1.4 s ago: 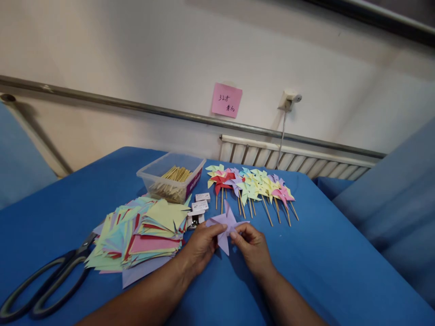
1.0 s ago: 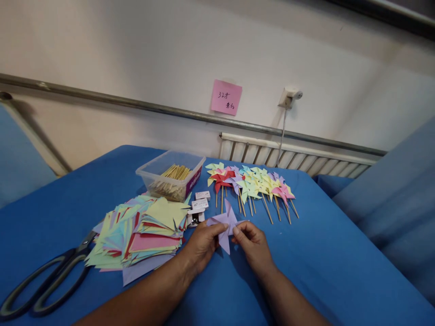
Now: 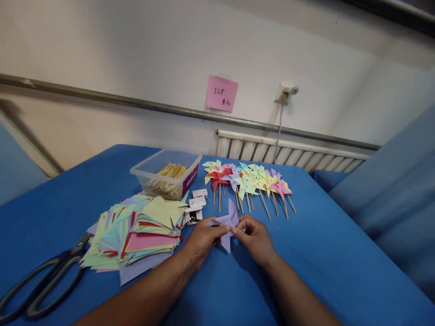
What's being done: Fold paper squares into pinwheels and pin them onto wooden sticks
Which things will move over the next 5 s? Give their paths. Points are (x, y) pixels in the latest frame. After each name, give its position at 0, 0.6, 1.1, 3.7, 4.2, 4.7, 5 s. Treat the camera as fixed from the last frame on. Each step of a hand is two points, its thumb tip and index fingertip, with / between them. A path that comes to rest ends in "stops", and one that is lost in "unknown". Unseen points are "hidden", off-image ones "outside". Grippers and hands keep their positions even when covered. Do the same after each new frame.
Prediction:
purple paper pinwheel: (230, 225) (230, 227) (231, 228) hidden hidden hidden (217, 212)
right hand: (233, 229)/(236, 234) (231, 229)/(237, 232) (233, 227)/(237, 216) (184, 225)/(186, 215) (189, 220)/(188, 220) (219, 195)/(220, 199) (244, 218)/(245, 223)

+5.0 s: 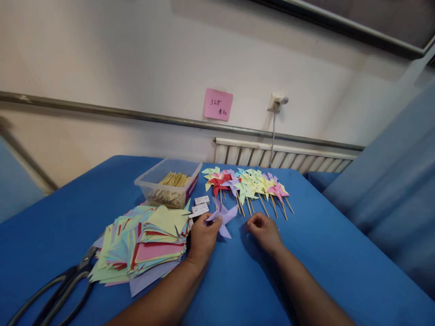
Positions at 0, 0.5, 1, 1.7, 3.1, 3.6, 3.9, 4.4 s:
right hand: (247, 221)/(248, 226) (250, 232)/(246, 229) (240, 235)/(238, 236) (247, 230)/(242, 230) (248, 229)/(245, 230) (244, 235)/(243, 236) (251, 236)/(247, 238) (253, 235)/(250, 236)

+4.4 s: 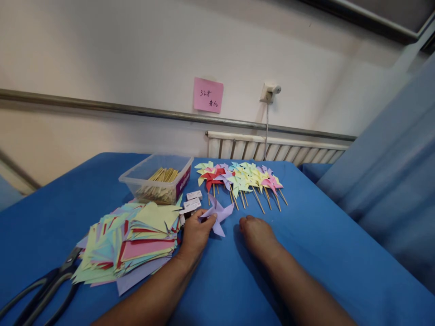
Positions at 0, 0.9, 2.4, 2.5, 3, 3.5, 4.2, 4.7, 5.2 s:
purple paper pinwheel: (217, 216) (222, 217) (227, 220) (227, 220) (228, 223) stops
left hand: (218, 214)/(216, 215) (222, 217)/(220, 219) (227, 223)/(226, 223) (227, 224)/(226, 223) (225, 227)/(228, 223) (226, 228)/(227, 225) (225, 228)/(227, 224) (226, 227)/(226, 225) (229, 226)/(225, 224)
right hand: (246, 229)/(243, 230) (228, 226)/(227, 227) (230, 223)/(230, 225) (230, 223)/(230, 225) (230, 224)/(233, 227) (233, 224)/(230, 216) (231, 225)/(232, 226) (230, 226)/(230, 225) (231, 224)/(233, 228)

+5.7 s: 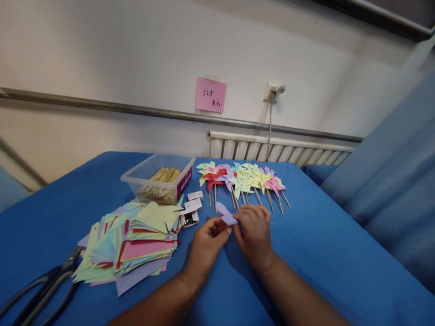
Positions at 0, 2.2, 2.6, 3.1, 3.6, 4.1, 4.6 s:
purple paper pinwheel: (227, 216) (220, 236) (219, 217) (218, 217) (217, 216) (219, 217) (220, 218)
wooden stick: hidden (165, 155) (232, 224) (228, 240) (227, 247) (230, 251) (229, 251)
left hand: (231, 228)/(228, 221) (231, 228)/(223, 234) (221, 215)/(218, 222) (220, 216)/(215, 223) (218, 216)/(214, 221) (220, 217)/(216, 225) (221, 219)/(217, 226)
right hand: (237, 222)/(233, 220) (166, 166)/(163, 159) (230, 217)/(229, 225) (223, 229)/(223, 235) (220, 236)/(222, 235) (222, 230)/(224, 239) (221, 231)/(226, 242)

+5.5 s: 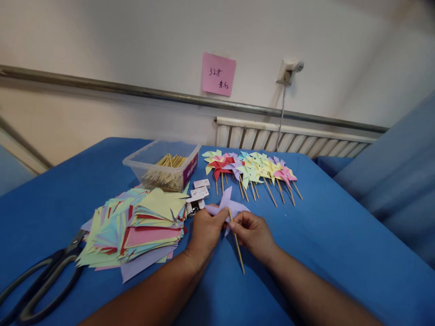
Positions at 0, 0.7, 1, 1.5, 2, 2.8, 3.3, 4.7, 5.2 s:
purple paper pinwheel: (228, 207) (229, 207) (230, 206) (232, 205) (234, 203) (230, 200) (239, 193) (214, 191) (214, 194)
wooden stick: (237, 241) (237, 241) (238, 240) (236, 239) (234, 237) (229, 233) (236, 225) hidden (220, 223)
small metal thumbtack: hidden hidden hidden hidden hidden hidden (238, 192) (214, 191) (214, 193)
left hand: (229, 209)/(226, 217) (231, 209)/(228, 218) (232, 208)/(228, 218) (233, 208)/(229, 216) (236, 211)/(231, 210) (230, 207)/(225, 206) (226, 201)/(222, 194) (218, 193)/(215, 193) (219, 196)/(216, 195)
right hand: (228, 222)/(236, 230) (229, 221)/(237, 229) (230, 220)/(237, 228) (230, 220)/(236, 227) (231, 219)/(237, 227) (226, 225)/(232, 230) (235, 210)/(235, 219) unknown

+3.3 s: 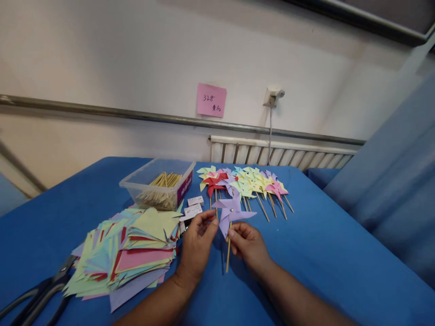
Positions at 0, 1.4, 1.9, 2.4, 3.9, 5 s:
purple paper pinwheel: (231, 211) (208, 211) (208, 212) hidden (257, 194) (257, 194)
wooden stick: (229, 244) hidden (214, 242) hidden (263, 212) (263, 212)
small metal thumbtack: (231, 210) (208, 210) (208, 212) hidden hidden hidden
left hand: (219, 220)/(216, 212) (211, 212)/(209, 211) (213, 215)/(210, 213) (214, 219)/(210, 217) (229, 246)/(231, 241) (153, 245)/(161, 229)

